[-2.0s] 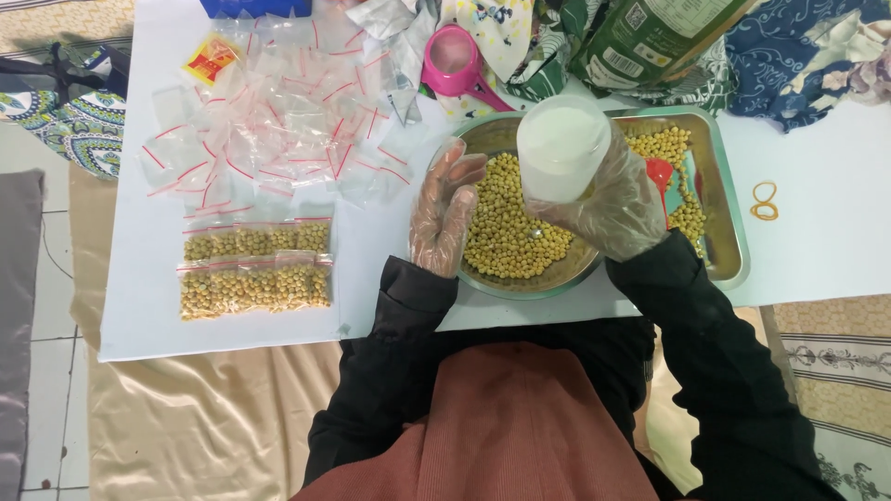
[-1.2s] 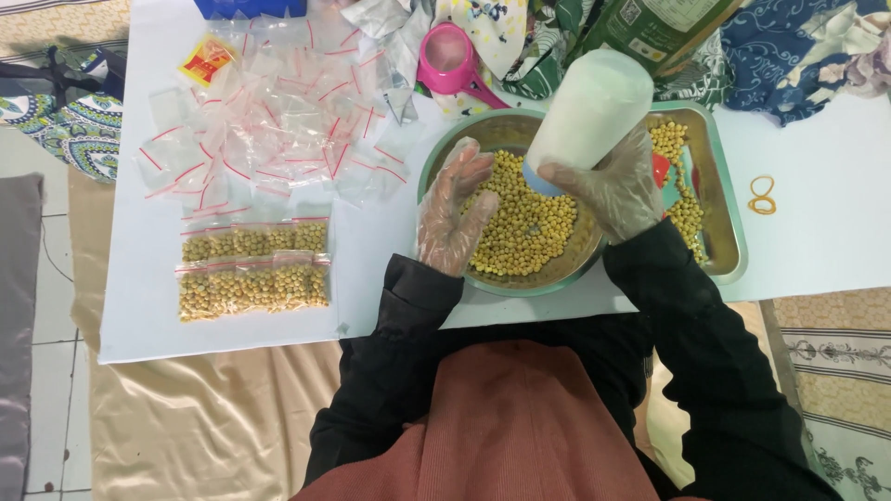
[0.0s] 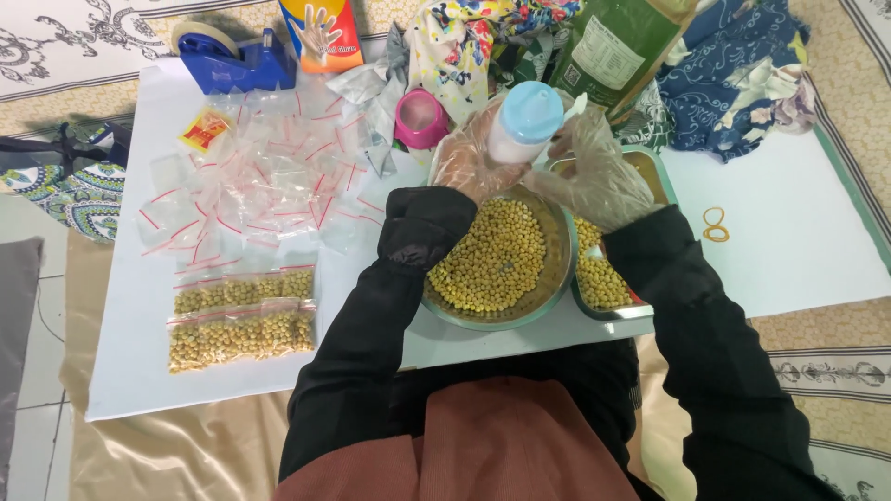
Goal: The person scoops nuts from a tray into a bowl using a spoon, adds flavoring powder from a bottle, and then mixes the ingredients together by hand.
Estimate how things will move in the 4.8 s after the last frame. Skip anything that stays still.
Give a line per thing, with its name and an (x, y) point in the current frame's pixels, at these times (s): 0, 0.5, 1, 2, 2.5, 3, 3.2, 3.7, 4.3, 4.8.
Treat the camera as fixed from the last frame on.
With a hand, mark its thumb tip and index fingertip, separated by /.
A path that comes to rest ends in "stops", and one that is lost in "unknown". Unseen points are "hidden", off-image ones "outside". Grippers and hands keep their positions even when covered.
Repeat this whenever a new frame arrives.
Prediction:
white squeeze bottle with blue cap: (522, 128) (543, 111) (537, 127) stops
left hand: (529, 174)/(510, 105) (521, 155)/(499, 78) (460, 246)/(449, 188) (453, 264)/(457, 210) (452, 234)/(447, 242) (438, 235)/(443, 207) (440, 236)/(448, 207) (440, 234)/(455, 209) (431, 231)/(449, 211) (432, 236)/(452, 211)
right hand: (523, 169)/(539, 121) (521, 120)/(565, 67) (543, 146)/(577, 103) (524, 289)/(481, 205) (478, 243)/(463, 220) (468, 301)/(470, 271) (471, 296)/(478, 273) (511, 300)/(502, 238) (437, 299)/(431, 253) (477, 272)/(475, 238)

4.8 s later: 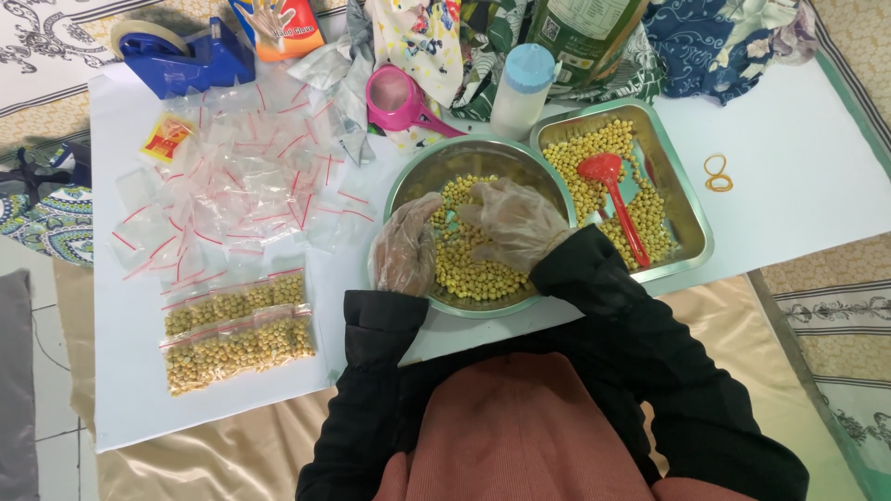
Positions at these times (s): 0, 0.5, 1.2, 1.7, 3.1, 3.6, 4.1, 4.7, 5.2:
left hand: (423, 226)/(440, 197) (421, 224)/(434, 192) (422, 225)/(432, 194) (433, 227)/(442, 201) (466, 250)/(448, 210) (469, 246)/(459, 220) (439, 247)/(439, 216) (417, 261)/(418, 234) (461, 272)/(450, 260)
right hand: (475, 255)/(469, 219) (446, 245)/(445, 202) (501, 276)/(469, 220) (487, 224)/(463, 187) (504, 273)/(470, 225) (468, 235)/(448, 205) (440, 287)/(418, 258) (449, 281)/(433, 235) (498, 281)/(474, 256)

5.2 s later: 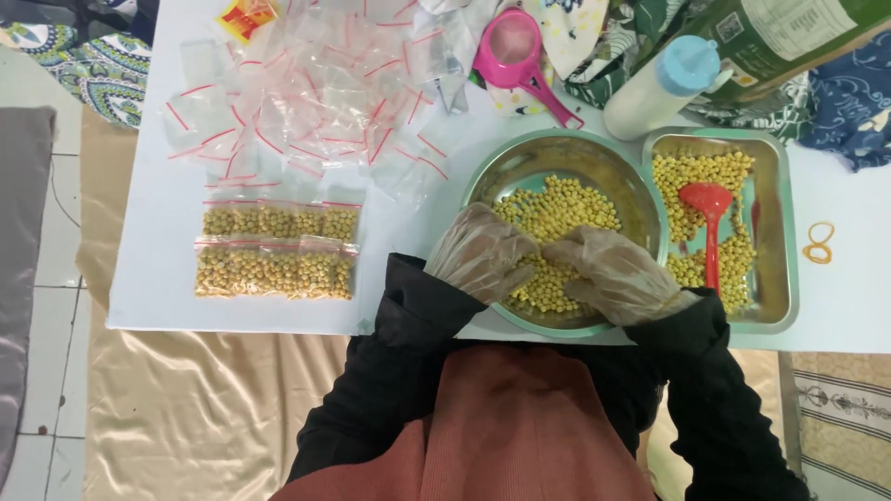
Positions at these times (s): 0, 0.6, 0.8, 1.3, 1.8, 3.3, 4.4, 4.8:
left hand: (536, 267)/(528, 251) (519, 306)/(537, 239) (554, 230)/(532, 213) (525, 221)/(506, 234) (558, 253)/(546, 223) (530, 259)/(530, 209) (541, 268)/(539, 217) (384, 232)/(350, 193)
right hand: (562, 285)/(546, 252) (563, 303)/(552, 261) (560, 287)/(557, 260) (579, 278)/(570, 251) (559, 258)/(556, 231) (578, 271)/(572, 221) (576, 287)/(573, 239) (572, 272)/(559, 248)

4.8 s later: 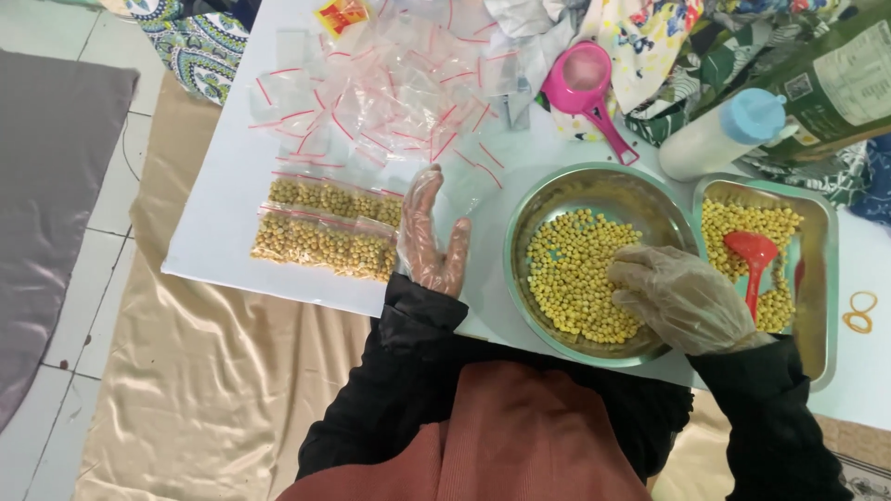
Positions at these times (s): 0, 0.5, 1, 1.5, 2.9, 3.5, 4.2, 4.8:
small clear zip bag with red seal: (469, 186) (469, 186) (474, 185) (469, 189) (558, 226) (650, 271) (645, 259) (612, 233)
left hand: (460, 220)/(437, 179) (473, 211)/(454, 157) (475, 212)/(467, 161) (462, 198)/(463, 177) (576, 291)/(563, 183) (678, 316)/(691, 238) (656, 290)/(653, 259) (621, 247)/(616, 217)
right hand: (618, 294)/(608, 269) (501, 184)/(509, 156) (480, 181)/(497, 168) (490, 177)/(493, 166) (566, 247)/(584, 185) (622, 273)/(721, 183) (628, 270)/(704, 185) (630, 254)/(636, 226)

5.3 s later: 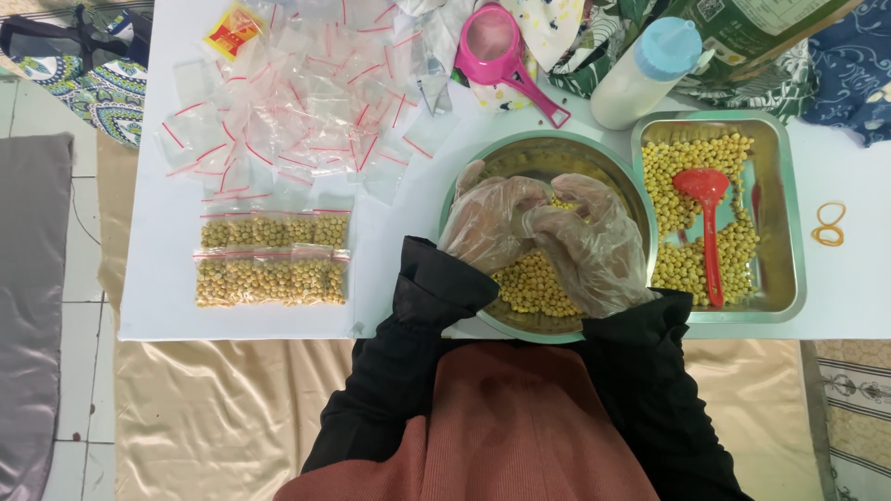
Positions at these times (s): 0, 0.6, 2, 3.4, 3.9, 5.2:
small clear zip bag with red seal: (532, 216) (526, 218) (529, 215) (513, 228) stops
left hand: (542, 224)/(533, 186) (543, 235)/(534, 186) (550, 221)/(530, 189) (560, 230)/(542, 213) (559, 229)/(540, 211) (553, 230)/(531, 213)
right hand: (538, 227)/(540, 219) (532, 240)/(529, 221) (531, 235)/(526, 220) (578, 246)/(562, 214) (506, 282)/(519, 218) (537, 229)/(520, 219)

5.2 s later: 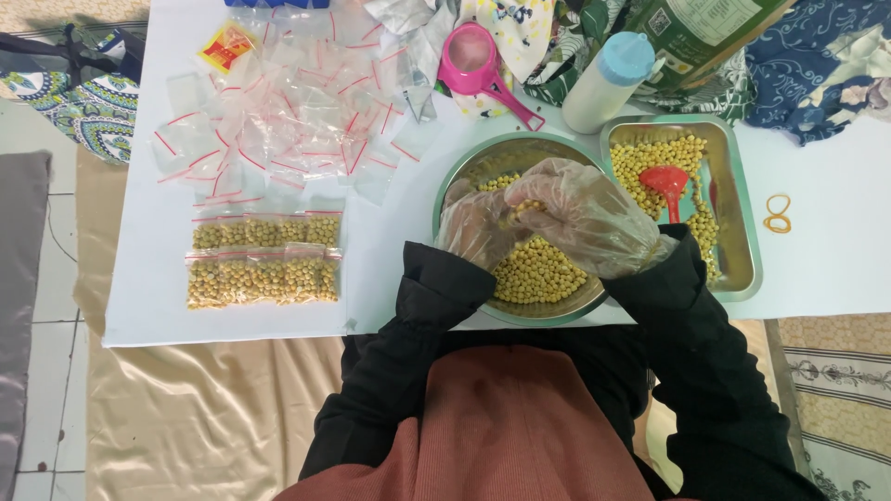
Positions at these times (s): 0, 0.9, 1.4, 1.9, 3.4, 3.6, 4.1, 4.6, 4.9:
small clear zip bag with red seal: (504, 218) (518, 220) (513, 215) (513, 216) (515, 211) (516, 211) (522, 206) (523, 201) (540, 195)
left hand: (537, 219)/(516, 206) (509, 206)/(532, 211) (459, 181)/(507, 196) (543, 226)/(514, 187) (540, 211)/(520, 187) (544, 211)/(521, 184) (543, 222)/(521, 189) (552, 212)/(522, 172) (558, 220)/(543, 179)
right hand: (524, 209)/(508, 201) (558, 257)/(550, 223) (541, 210)/(522, 198) (526, 206)/(508, 192) (550, 272)/(544, 242) (558, 248)/(546, 239) (545, 197)/(533, 174) (545, 199)/(543, 190) (559, 188)/(557, 175)

